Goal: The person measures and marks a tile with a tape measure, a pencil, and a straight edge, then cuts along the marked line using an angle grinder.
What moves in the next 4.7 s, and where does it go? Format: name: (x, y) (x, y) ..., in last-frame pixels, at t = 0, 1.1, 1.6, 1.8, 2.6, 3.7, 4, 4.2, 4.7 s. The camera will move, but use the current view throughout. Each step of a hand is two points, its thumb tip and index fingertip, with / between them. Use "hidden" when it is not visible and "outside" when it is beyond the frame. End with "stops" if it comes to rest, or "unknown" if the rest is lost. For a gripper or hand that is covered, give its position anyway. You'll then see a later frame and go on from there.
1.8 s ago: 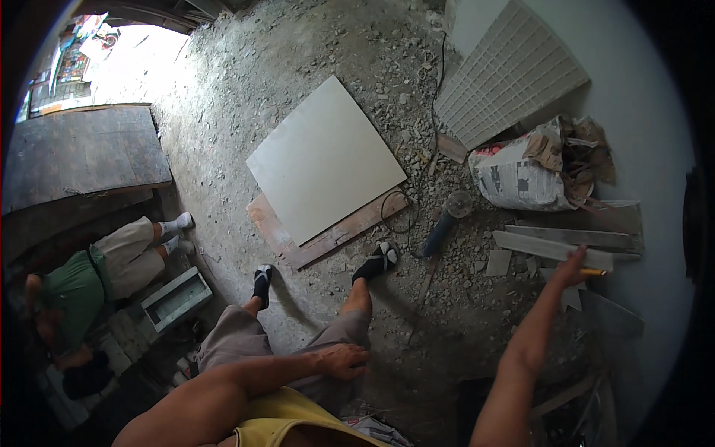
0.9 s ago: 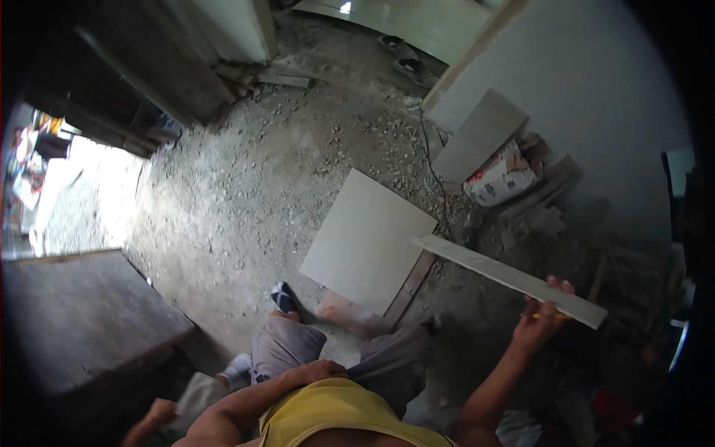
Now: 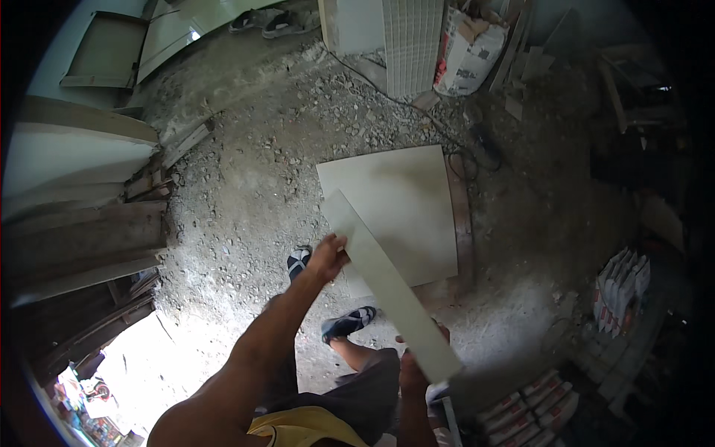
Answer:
long narrow tile strip (straight edge): (390, 286) (360, 226) (363, 225) (360, 221) (380, 220) stops
yellow pencil: hidden (389, 298) (391, 302) (391, 298) (403, 297) (400, 296) (400, 297) (399, 297) (402, 303)
left hand: (345, 237)/(346, 231) (355, 200)/(346, 192) (348, 175)/(345, 161) (341, 157)/(344, 142) (366, 153)/(367, 140) (368, 155)/(368, 140) (367, 156)/(368, 141) (363, 154)/(368, 141) (372, 154)/(369, 146)
right hand: (396, 353)/(421, 329) (382, 293)/(383, 293) (383, 295)/(385, 295) (383, 295)/(385, 294) (398, 292)/(401, 291) (394, 292)/(397, 292) (395, 292)/(397, 292) (394, 291)/(396, 291) (397, 296)/(400, 297)

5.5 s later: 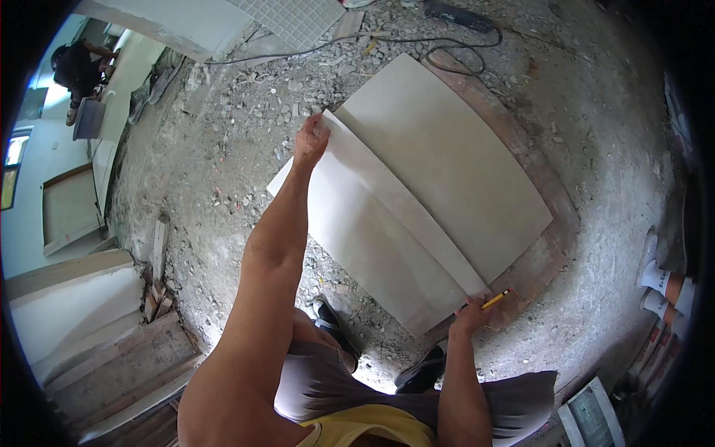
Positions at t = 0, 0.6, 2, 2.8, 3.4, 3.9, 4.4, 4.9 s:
yellow pencil: (494, 299) (488, 300) (484, 297) (486, 293) (486, 290) (493, 289) (424, 143) (374, 125)
left hand: (326, 126)/(318, 117) (331, 129)/(324, 118) (326, 129)/(319, 116) (326, 130)/(318, 119) (346, 151)/(336, 134) (405, 218)/(364, 166) (415, 217)/(374, 166) (415, 219)/(377, 170)
right hand: (483, 296)/(487, 293) (477, 299)/(479, 294) (475, 295)/(476, 293) (478, 291)/(478, 290) (479, 290)/(483, 287) (486, 288)/(488, 287) (424, 137)/(420, 145) (365, 122)/(367, 124)

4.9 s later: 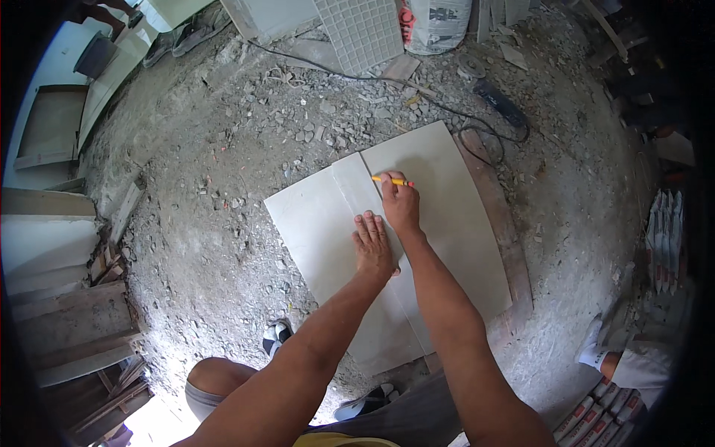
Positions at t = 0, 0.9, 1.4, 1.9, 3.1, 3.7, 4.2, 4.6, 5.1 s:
long narrow tile strip (straight edge): (385, 248) (385, 248) (385, 248) (385, 248) (385, 248) (385, 248) (385, 248) (385, 248) (393, 264)
yellow pencil: (393, 181) (405, 201) (385, 161) (456, 344) (398, 194) (379, 155) (451, 319) hidden hidden
right hand: (387, 175)/(387, 177) (398, 207)/(397, 210) (381, 161)/(381, 164) (451, 343)/(449, 339) (390, 195)/(390, 193) (372, 152)/(373, 154) (446, 317)/(444, 319) (452, 390)/(445, 392) (438, 416)/(434, 414)

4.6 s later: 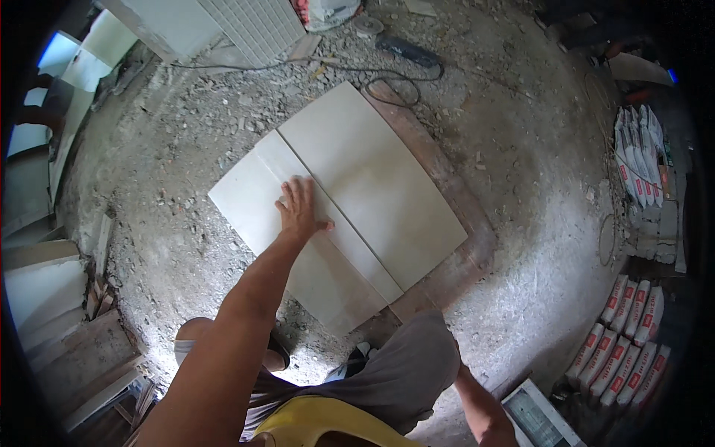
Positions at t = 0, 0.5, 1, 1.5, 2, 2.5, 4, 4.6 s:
long narrow tile strip (straight edge): (327, 218) (338, 220) (298, 242) (268, 246) (194, 112) (161, 33) (174, 32) (174, 32)
left hand: (340, 228)/(319, 177) (315, 217)/(338, 198) (290, 229)/(307, 221) (244, 247)/(261, 224) (199, 150)/(180, 129) (194, 44)/(171, 47) (390, 257)/(410, 247) outside
right hand: (441, 341)/(436, 344) (438, 372)/(435, 371) (438, 371)/(436, 368) (479, 339)/(485, 327) (520, 352)/(529, 311) unknown

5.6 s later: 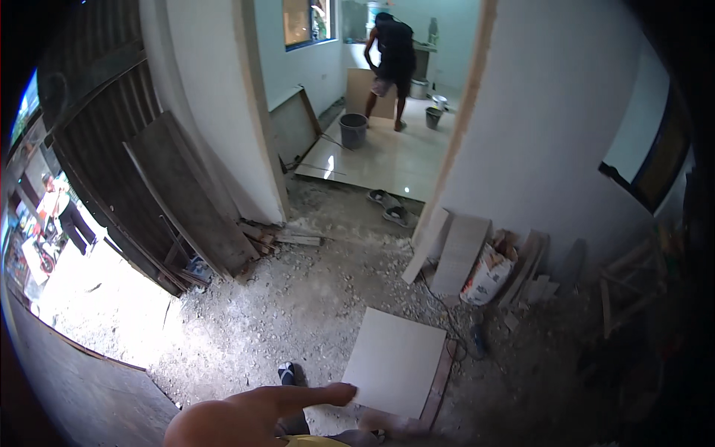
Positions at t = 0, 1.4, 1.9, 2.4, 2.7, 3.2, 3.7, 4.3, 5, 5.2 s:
large square beige tile: (395, 362) (395, 362) (395, 362) (395, 362) (395, 362) (394, 362) (402, 369) (412, 344) (443, 376) (428, 382)
left hand: (347, 402)/(349, 399) (276, 329)/(276, 332) (248, 367)/(250, 371) (279, 414)/(277, 417) (357, 404)/(354, 409) (339, 378)/(332, 372) (349, 377)/(346, 378) (345, 340)/(341, 341) (488, 386)/(488, 364) (465, 388)/(462, 369)
right hand: (375, 402)/(373, 409) (345, 331)/(351, 333) (328, 376)/(333, 378) outside (388, 440)/(383, 444) (428, 390)/(435, 391) (439, 391)/(442, 394) (443, 386)/(438, 386) (476, 417)/(496, 418) (460, 400)/(462, 395)

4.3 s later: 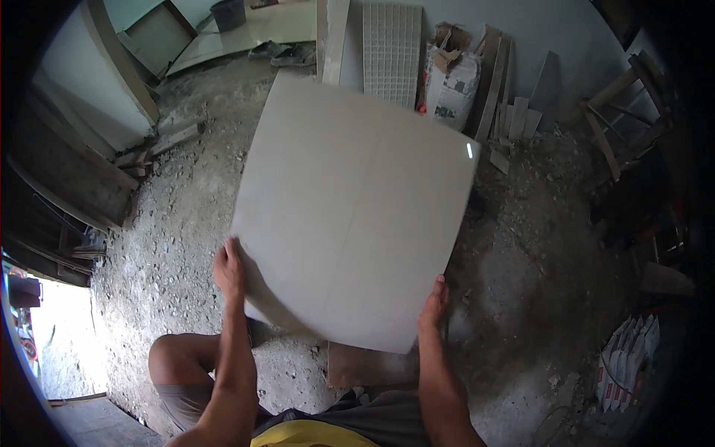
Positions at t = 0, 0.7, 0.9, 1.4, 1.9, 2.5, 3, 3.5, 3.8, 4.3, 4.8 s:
large square beige tile: (355, 210) (468, 202) (415, 244) (406, 214) (419, 244) (339, 310) (349, 291) (370, 277) stops
left hand: (229, 239)/(234, 248) (655, 181)/(617, 81) (580, 229)/(542, 140) (275, 105)/(267, 90) (338, 288)/(355, 280) (247, 294)/(251, 297) (267, 270)/(269, 274) (293, 265)/(293, 266) (311, 259)/(312, 248) (487, 390)/(516, 385) (337, 414)/(361, 421)
right hand: (440, 277)/(432, 279) (620, 331)/(663, 306) (538, 294)/(527, 277) (494, 188)/(513, 202) (524, 220)/(537, 231) (414, 285)/(420, 283) (423, 281)/(427, 280) (434, 276)/(447, 266) (438, 278)/(452, 267) (422, 273)/(430, 266) (431, 307)/(435, 303)

